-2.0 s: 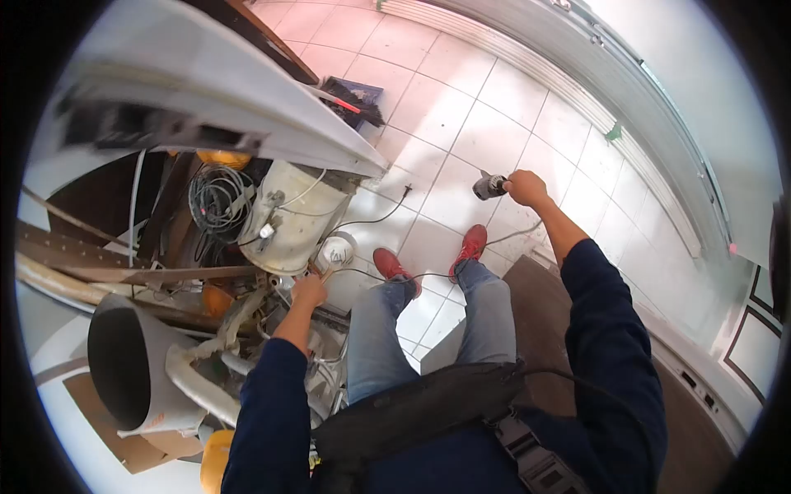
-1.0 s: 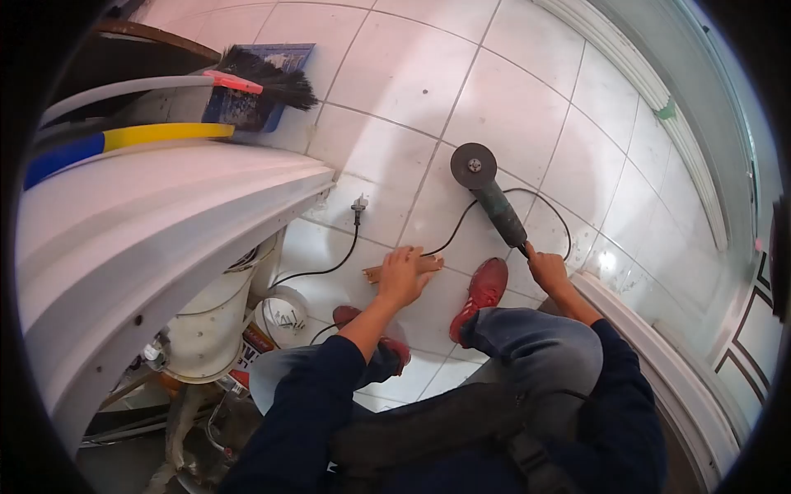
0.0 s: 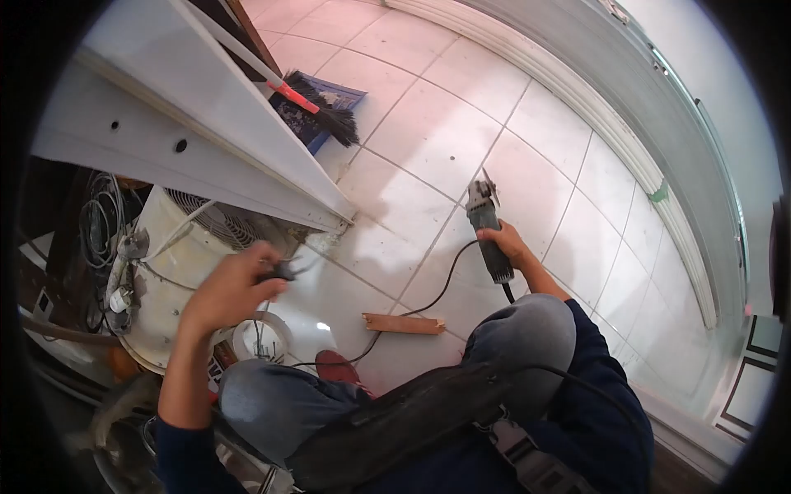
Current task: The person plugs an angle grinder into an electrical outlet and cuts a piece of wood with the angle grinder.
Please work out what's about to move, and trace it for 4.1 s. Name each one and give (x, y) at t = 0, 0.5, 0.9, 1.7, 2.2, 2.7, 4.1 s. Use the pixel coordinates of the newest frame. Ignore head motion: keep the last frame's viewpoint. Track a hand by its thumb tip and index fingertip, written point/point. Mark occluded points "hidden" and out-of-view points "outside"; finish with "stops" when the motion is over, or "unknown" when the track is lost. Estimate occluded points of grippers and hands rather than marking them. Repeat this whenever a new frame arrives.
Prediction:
angle grinder: (486, 222) (474, 187) (477, 206) (486, 212) stops
black power cord with plug: (340, 362) (221, 333) (240, 281) (428, 310) (437, 307) (437, 305) (272, 313)
left hand: (281, 287)/(276, 265) (100, 240)/(91, 230) (147, 146)/(151, 152) (165, 133)/(166, 140) (169, 127)/(170, 137) (166, 126)/(169, 137) (174, 127)/(172, 128)
right hand: (480, 237)/(485, 228) (471, 206)/(483, 186) (473, 230)/(486, 206) (478, 237)/(495, 209) stops

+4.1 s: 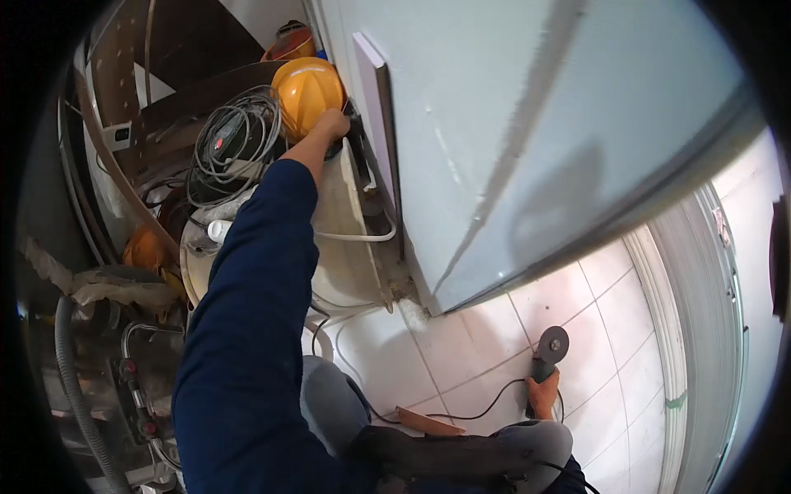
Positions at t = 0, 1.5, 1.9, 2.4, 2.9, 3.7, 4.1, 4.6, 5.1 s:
angle grinder: (545, 362) (542, 362) (541, 360) (609, 324) (619, 360) (588, 373) (577, 375) (568, 380) (564, 384)
black power cord with plug: (316, 331) (468, 417) (322, 332) stops
left hand: (351, 119)/(347, 117) (347, 128)/(343, 123) (300, 154)/(299, 151) (586, 396)/(573, 356) (578, 408)/(574, 393) (570, 411)/(560, 398) (562, 409)/(552, 395) (555, 411)/(543, 396) (551, 417)/(537, 402)
right hand: (528, 379)/(554, 365) (526, 377)/(550, 360) (529, 376)/(540, 365) (598, 329)/(589, 329) (623, 353)/(606, 340) (601, 381)/(579, 365) (587, 383)/(566, 366) (579, 387)/(561, 372) (575, 390)/(553, 379)

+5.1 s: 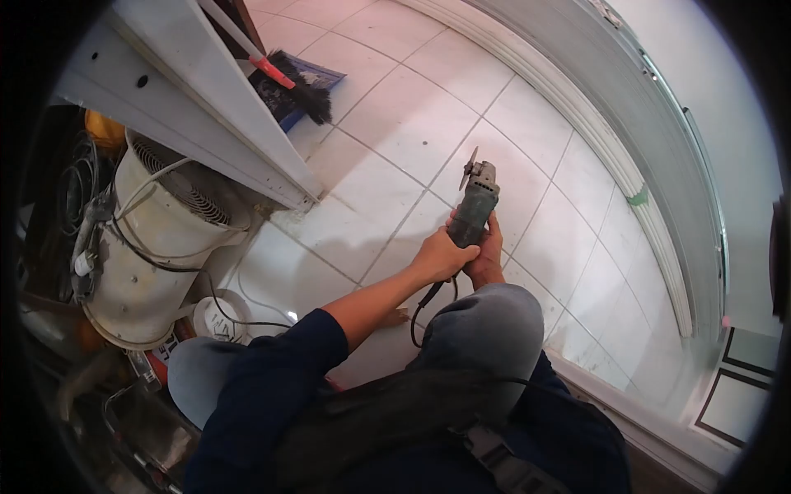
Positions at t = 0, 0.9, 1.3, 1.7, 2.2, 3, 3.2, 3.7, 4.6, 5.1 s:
angle grinder: (475, 207) (477, 208) (526, 217) (549, 236) (548, 238) (537, 233) (535, 232) (525, 234) (490, 230) (485, 227)
short wooden strip: (394, 319) (394, 319) (367, 323) (383, 226) (353, 199) (353, 199) (353, 199) (356, 193) (388, 216) (395, 219)
black power cord with plug: (235, 320) (235, 320) (235, 320) (235, 320) (235, 320) (387, 323) (380, 361) (266, 322) stops
left hand: (477, 250)/(455, 241) (463, 257)/(448, 232) (370, 328)/(374, 311) (377, 242)/(373, 222) (443, 293)/(448, 267) (421, 292)/(425, 273) (382, 336)/(381, 336) (361, 218)/(346, 199) (378, 230)/(374, 212) (384, 230)/(381, 218)
right hand: (494, 210)/(460, 208) (465, 207)/(461, 211) (516, 224)/(515, 226) (540, 250)/(545, 245) (538, 252)/(540, 251) (527, 248)/(528, 250) (525, 249)/(525, 250) (514, 249)/(516, 250) (484, 250)/(492, 235) (479, 249)/(488, 229)

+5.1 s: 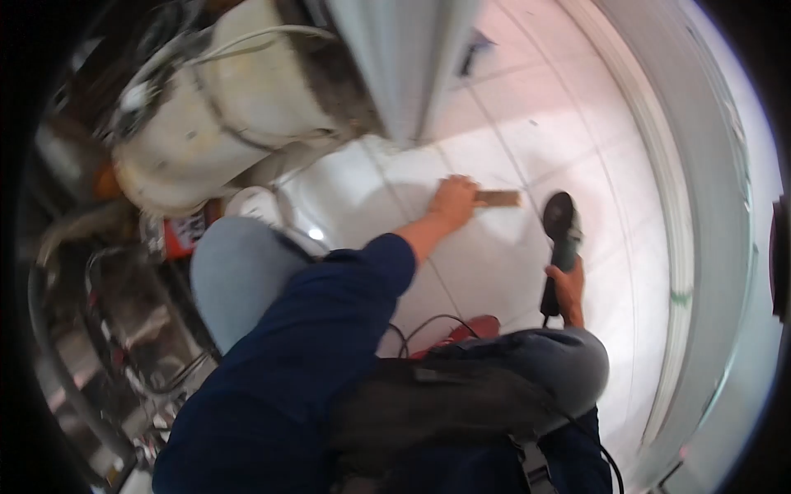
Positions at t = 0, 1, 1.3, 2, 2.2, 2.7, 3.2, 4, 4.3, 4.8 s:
angle grinder: (564, 251) (545, 242) (545, 241) (545, 240) (545, 237) (545, 234) (545, 230) (544, 225) (546, 237) (546, 235)
right hand: (550, 268)/(564, 254) (535, 265)/(554, 247) (535, 265)/(555, 247) (535, 264)/(554, 246) (536, 262)/(555, 244) (535, 257)/(555, 239) (536, 253)/(555, 236) (536, 247)/(554, 231) (536, 260)/(556, 240) (537, 258)/(555, 239)

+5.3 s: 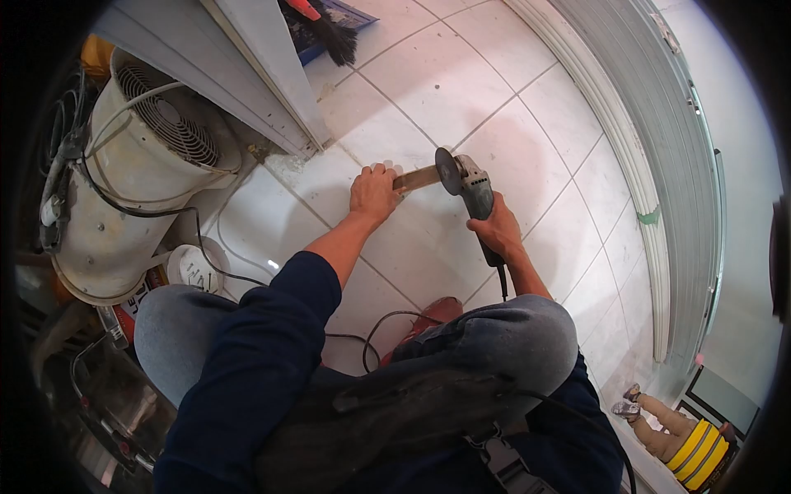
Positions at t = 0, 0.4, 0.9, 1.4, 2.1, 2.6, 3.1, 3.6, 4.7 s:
angle grinder: (477, 195) (477, 197) (495, 210) (479, 210) (476, 205) (478, 211) (479, 220) (472, 223) (468, 221)
right hand: (473, 223)/(490, 197) (473, 225)/(490, 199) (486, 237)/(506, 210) (473, 240)/(492, 211) (470, 235)/(489, 205) (472, 240)/(490, 211) (473, 248)/(491, 220) (466, 252)/(483, 226) (461, 249)/(481, 224)

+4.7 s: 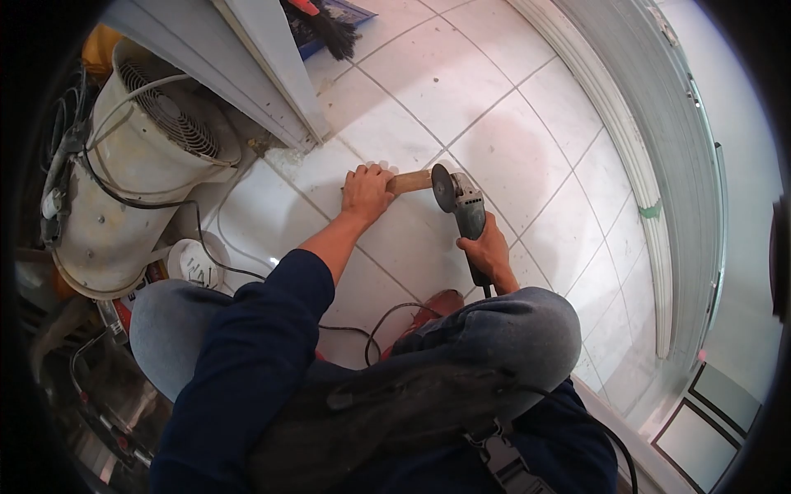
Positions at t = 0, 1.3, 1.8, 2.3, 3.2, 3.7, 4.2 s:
left hand: (389, 197)/(391, 177) (391, 197)/(391, 178) (386, 192)/(388, 180) (383, 191)/(387, 187) (384, 194)/(388, 188) (385, 194)/(387, 188) (382, 182)/(384, 169)

